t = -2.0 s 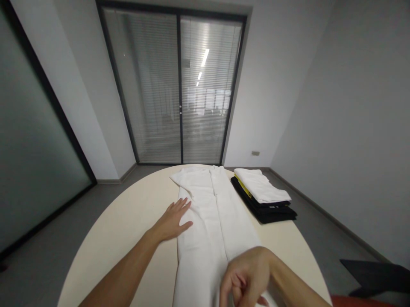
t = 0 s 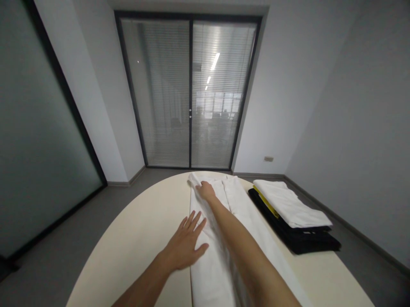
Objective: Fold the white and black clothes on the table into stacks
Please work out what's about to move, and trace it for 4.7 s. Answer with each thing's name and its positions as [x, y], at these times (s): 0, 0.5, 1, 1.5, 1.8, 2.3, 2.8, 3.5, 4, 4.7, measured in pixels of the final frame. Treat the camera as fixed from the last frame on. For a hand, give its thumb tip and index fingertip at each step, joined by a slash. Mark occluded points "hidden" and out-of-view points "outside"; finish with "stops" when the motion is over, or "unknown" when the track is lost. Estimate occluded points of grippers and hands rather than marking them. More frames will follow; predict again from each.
white T-shirt: [221, 243] [221, 240] [221, 236] [217, 238] [218, 237] [222, 239] [222, 239] [225, 244] [227, 244] [230, 256]
left hand: [207, 246]/[208, 220] [206, 248]/[210, 225] [206, 257]/[214, 231] [206, 259]/[213, 233] [205, 250]/[211, 226] [207, 247]/[211, 225] [207, 245]/[210, 222] [209, 245]/[210, 221] [209, 246]/[210, 224] [209, 242]/[208, 221]

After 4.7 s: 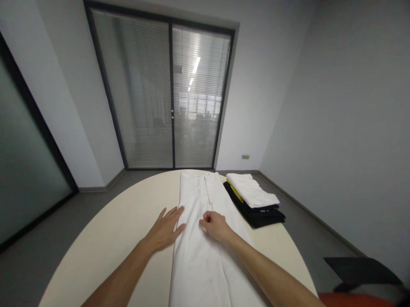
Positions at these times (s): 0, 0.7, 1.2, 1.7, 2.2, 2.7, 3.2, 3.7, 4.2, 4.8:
left hand: [185, 225]/[186, 209] [188, 236]/[190, 219] [185, 229]/[186, 216] unknown
right hand: [202, 221]/[204, 223] [206, 240]/[200, 231] [200, 235]/[197, 223] [206, 255]/[199, 247] [211, 276]/[204, 262] [211, 282]/[200, 258] outside/[207, 298] outside outside/[213, 281] [216, 239]/[219, 241]

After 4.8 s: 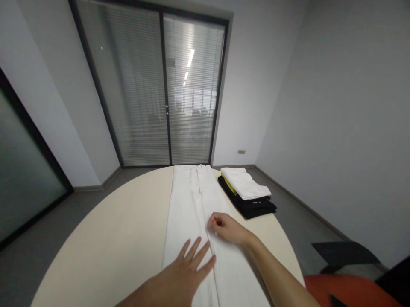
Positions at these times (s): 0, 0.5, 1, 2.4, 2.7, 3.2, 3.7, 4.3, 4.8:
white T-shirt: [202, 229] [201, 228] [197, 227] [196, 226] [198, 227] [198, 226] [197, 225] [192, 223] [191, 223]
left hand: outside/[215, 257] [207, 306]/[209, 306] [182, 225]/[185, 215] [182, 226]/[182, 207] [187, 240]/[192, 218] [187, 242]/[192, 218] [188, 232]/[184, 212] [176, 213]/[173, 201] [178, 220]/[180, 206]
right hand: [208, 230]/[211, 231] [207, 239]/[203, 215] [202, 214]/[203, 216] [194, 197]/[192, 194] [200, 199]/[200, 194] [198, 198]/[196, 194] [192, 197]/[193, 198] [187, 191]/[185, 180] [190, 189]/[186, 180]

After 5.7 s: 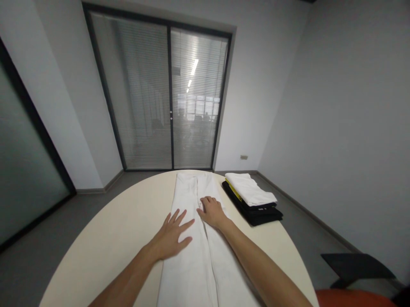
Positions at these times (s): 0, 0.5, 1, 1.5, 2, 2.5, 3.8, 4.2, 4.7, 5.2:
left hand: [190, 238]/[194, 220] [191, 243]/[199, 226] [195, 245]/[204, 231] [217, 279]/[218, 279] outside outside [206, 266]/[200, 228] [194, 235]/[190, 218] [184, 245]/[184, 224] [183, 245]/[184, 225]
right hand: [199, 209]/[200, 201] [200, 210]/[201, 200] [210, 215]/[206, 208] [215, 220]/[209, 213] [211, 230]/[207, 214] [206, 235]/[205, 214] [210, 232]/[210, 217] [207, 224]/[206, 211] [209, 260]/[201, 254] [207, 265]/[205, 262]

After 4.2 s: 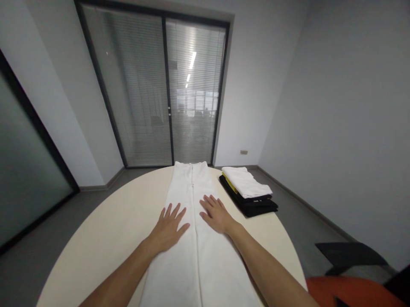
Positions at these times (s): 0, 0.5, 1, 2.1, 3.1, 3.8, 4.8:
left hand: [189, 226]/[185, 210] [178, 234]/[179, 216] [177, 235]/[179, 217] [177, 234]/[179, 216] [178, 238]/[181, 226] [178, 228]/[181, 227] [168, 246]/[169, 242]
right hand: [201, 215]/[201, 203] [201, 248]/[194, 243] [198, 252]/[197, 249] [198, 293]/[191, 276] outside/[190, 301] [225, 257]/[211, 232] [220, 247]/[219, 245]

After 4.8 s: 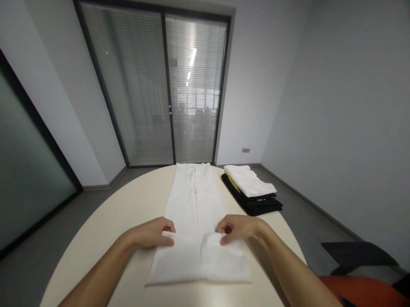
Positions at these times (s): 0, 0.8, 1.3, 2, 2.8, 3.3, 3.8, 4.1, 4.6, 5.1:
white T-shirt: [197, 226] [197, 221] [197, 245] [196, 240] [197, 245] [199, 249] stops
left hand: [171, 247]/[172, 243] [174, 216]/[177, 212] [161, 259]/[160, 250] [170, 224]/[172, 222] [173, 216]/[175, 213] [174, 219]/[175, 220] [173, 210]/[175, 207] [173, 207]/[173, 198] [171, 205]/[171, 198] [169, 207]/[168, 198]
right hand: [224, 248]/[223, 245] [217, 215]/[216, 211] [227, 251]/[221, 244] [217, 219]/[215, 214] [215, 213]/[213, 210] [219, 217]/[217, 216] [217, 209]/[213, 207] [213, 205]/[210, 198] [219, 199]/[219, 195] [222, 203]/[221, 203]

